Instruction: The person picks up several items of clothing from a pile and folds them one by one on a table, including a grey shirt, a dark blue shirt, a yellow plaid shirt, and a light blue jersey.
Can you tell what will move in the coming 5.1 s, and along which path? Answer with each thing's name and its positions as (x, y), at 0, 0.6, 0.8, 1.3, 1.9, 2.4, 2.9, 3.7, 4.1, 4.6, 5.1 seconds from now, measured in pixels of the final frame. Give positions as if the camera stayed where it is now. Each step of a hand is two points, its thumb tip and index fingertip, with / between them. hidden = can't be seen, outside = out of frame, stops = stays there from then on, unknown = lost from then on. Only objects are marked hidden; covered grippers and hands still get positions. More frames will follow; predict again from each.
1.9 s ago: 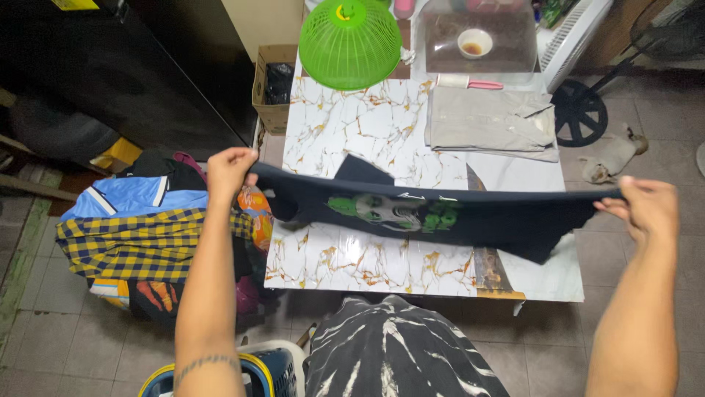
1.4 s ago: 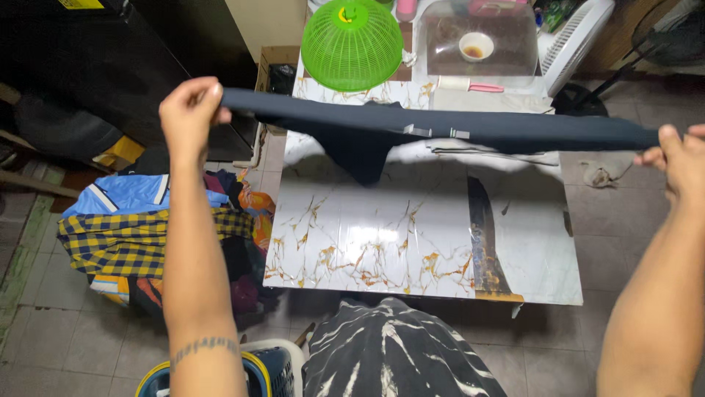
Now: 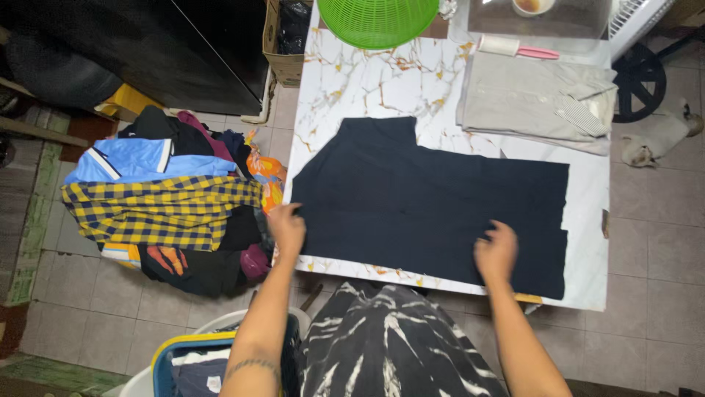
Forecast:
dark navy T-shirt with green and white print: (430, 212) (446, 197) (447, 200) (435, 199) (417, 204) (435, 207) (441, 210) (420, 226) (427, 229) stops
left hand: (295, 220)/(296, 207) (369, 157)/(368, 141) (369, 158)/(368, 150) (339, 242)/(348, 235) (338, 182)/(340, 173) (339, 142)/(323, 135) (340, 135)/(331, 137) (324, 209)/(322, 204) (327, 211)/(322, 211) (335, 198)/(329, 195) (330, 205)/(325, 199)
right hand: (484, 243)/(494, 223) (410, 178)/(423, 161) (417, 178)/(425, 171) (402, 247)/(396, 239) (473, 219)/(473, 206) (549, 162)/(560, 147) (562, 162)/(565, 161) (548, 244)/(550, 237) (519, 239)/(518, 227) (391, 206)/(397, 202) (398, 204)/(403, 197)

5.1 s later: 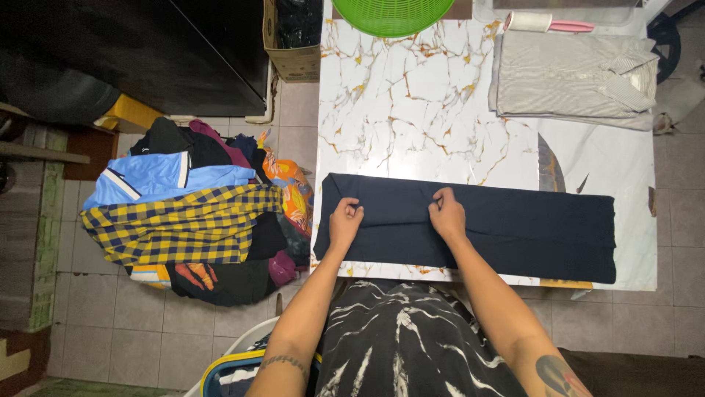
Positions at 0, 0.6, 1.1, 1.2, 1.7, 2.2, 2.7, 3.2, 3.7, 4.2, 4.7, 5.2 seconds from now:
dark navy T-shirt with green and white print: (467, 228) (462, 222) (442, 214) (439, 214) (415, 214) (391, 212) (382, 222) (385, 220) (374, 219) (509, 192) (573, 130) (561, 70)
left hand: (362, 208)/(355, 203) (407, 226)/(409, 212) (449, 238)/(441, 210) (454, 235)/(445, 210) (489, 214)/(487, 208) (387, 209)/(371, 201) (328, 219)/(321, 204) (336, 212)/(325, 198) (430, 225)/(424, 221) (563, 183)/(576, 175) (547, 94)/(554, 83) (528, 52)/(514, 47)
right hand: (433, 203)/(438, 195) (514, 227)/(522, 220) (573, 221)/(603, 219) (571, 218)/(592, 213) (524, 218)/(513, 205) (482, 231)/(477, 225) (443, 242)/(449, 231) (440, 231)/(449, 219) (430, 250)/(427, 221) (557, 191)/(532, 191) (668, 125)/(654, 112) (655, 46)/(655, 35)

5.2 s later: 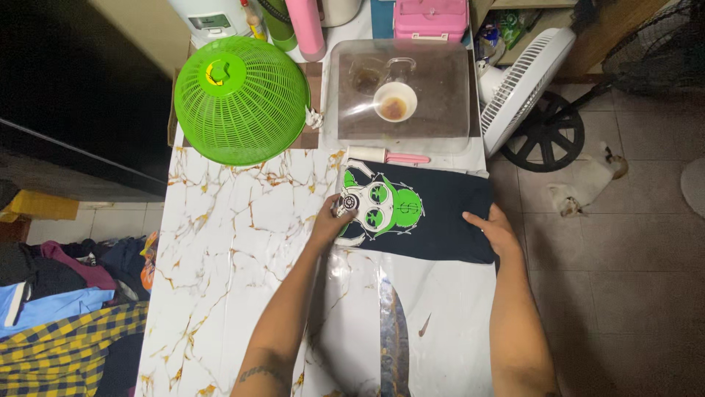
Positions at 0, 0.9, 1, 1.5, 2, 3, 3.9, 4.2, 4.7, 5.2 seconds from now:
dark navy T-shirt with green and white print: (415, 212) (391, 219) stops
yellow and navy plaid shirt: (61, 348) (61, 348) (61, 348) (61, 348) (54, 356) outside (248, 327) (258, 345) (260, 388) outside
left hand: (350, 209)/(344, 199) (277, 331)/(281, 321) (250, 356)/(257, 345) outside (36, 390)/(40, 389) outside outside/(35, 396) outside outside outside
right hand: (465, 215)/(472, 200) (380, 303)/(389, 288) (322, 335)/(326, 317) outside outside outside (385, 386)/(380, 366) outside (315, 379)/(309, 362) outside

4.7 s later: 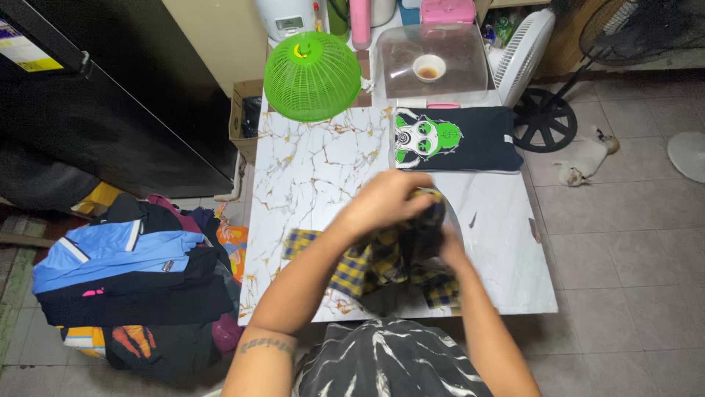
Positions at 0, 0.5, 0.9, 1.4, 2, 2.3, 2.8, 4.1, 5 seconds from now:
yellow and navy plaid shirt: (380, 259) (427, 227) (419, 211) (404, 199) (343, 195) (340, 198) (335, 217) (338, 245) (344, 253)
left hand: (435, 200)/(434, 192) (330, 183)/(338, 174) (327, 191)/(341, 172) (286, 185)/(293, 192) (342, 285)/(345, 269) (345, 279)/(346, 273) (315, 300)/(318, 292) (385, 251)/(377, 257) (315, 320)/(315, 303)
right hand: (429, 238)/(422, 229) (505, 221)/(498, 208) (553, 211)/(549, 202) (397, 139)/(409, 106) (394, 277)/(400, 255) (406, 293)/(408, 278) (398, 242)/(402, 234) (397, 331)/(399, 321) (408, 319)/(411, 320)

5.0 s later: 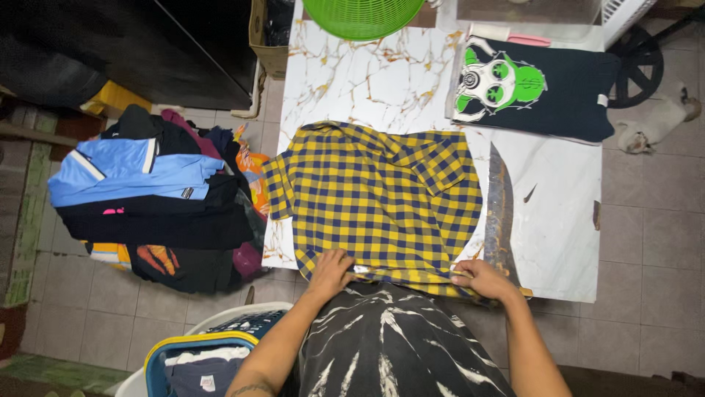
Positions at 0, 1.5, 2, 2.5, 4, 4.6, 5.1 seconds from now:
yellow and navy plaid shirt: (380, 204) (388, 193) (384, 186) (402, 201) (403, 203) (397, 198) (401, 205)
left hand: (353, 277)/(353, 261) (309, 235)/(297, 226) (280, 200)/(284, 199) (310, 245)/(305, 238) (361, 191)/(363, 181) (433, 220)/(440, 213) (366, 249)/(365, 231)
right hand: (450, 280)/(451, 279) (469, 244)/(485, 234) (497, 213)/(497, 211) (495, 247)/(497, 245) (472, 243)/(479, 232) (451, 201)/(465, 196) (445, 199)/(452, 197)

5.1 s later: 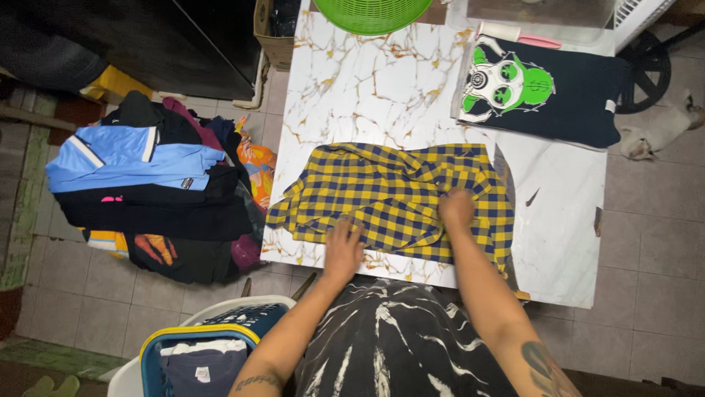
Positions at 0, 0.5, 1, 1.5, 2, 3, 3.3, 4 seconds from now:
yellow and navy plaid shirt: (397, 202) (400, 202) (400, 199) (399, 200) (401, 203) (436, 96) (409, 174) (422, 187)
left hand: (360, 246)/(360, 228) (345, 249)/(345, 225) (334, 247)/(331, 231) (308, 228)/(293, 238) (304, 217)/(307, 213) (275, 118)/(282, 106) (307, 199)/(309, 193) (357, 218)/(357, 206)
right hand: (442, 197)/(448, 196) (505, 238)/(505, 235) (469, 247)/(471, 228) (466, 249)/(464, 260) (498, 235)/(498, 225) (580, 149)/(593, 127) (491, 223)/(497, 214) (485, 238)/(486, 218)

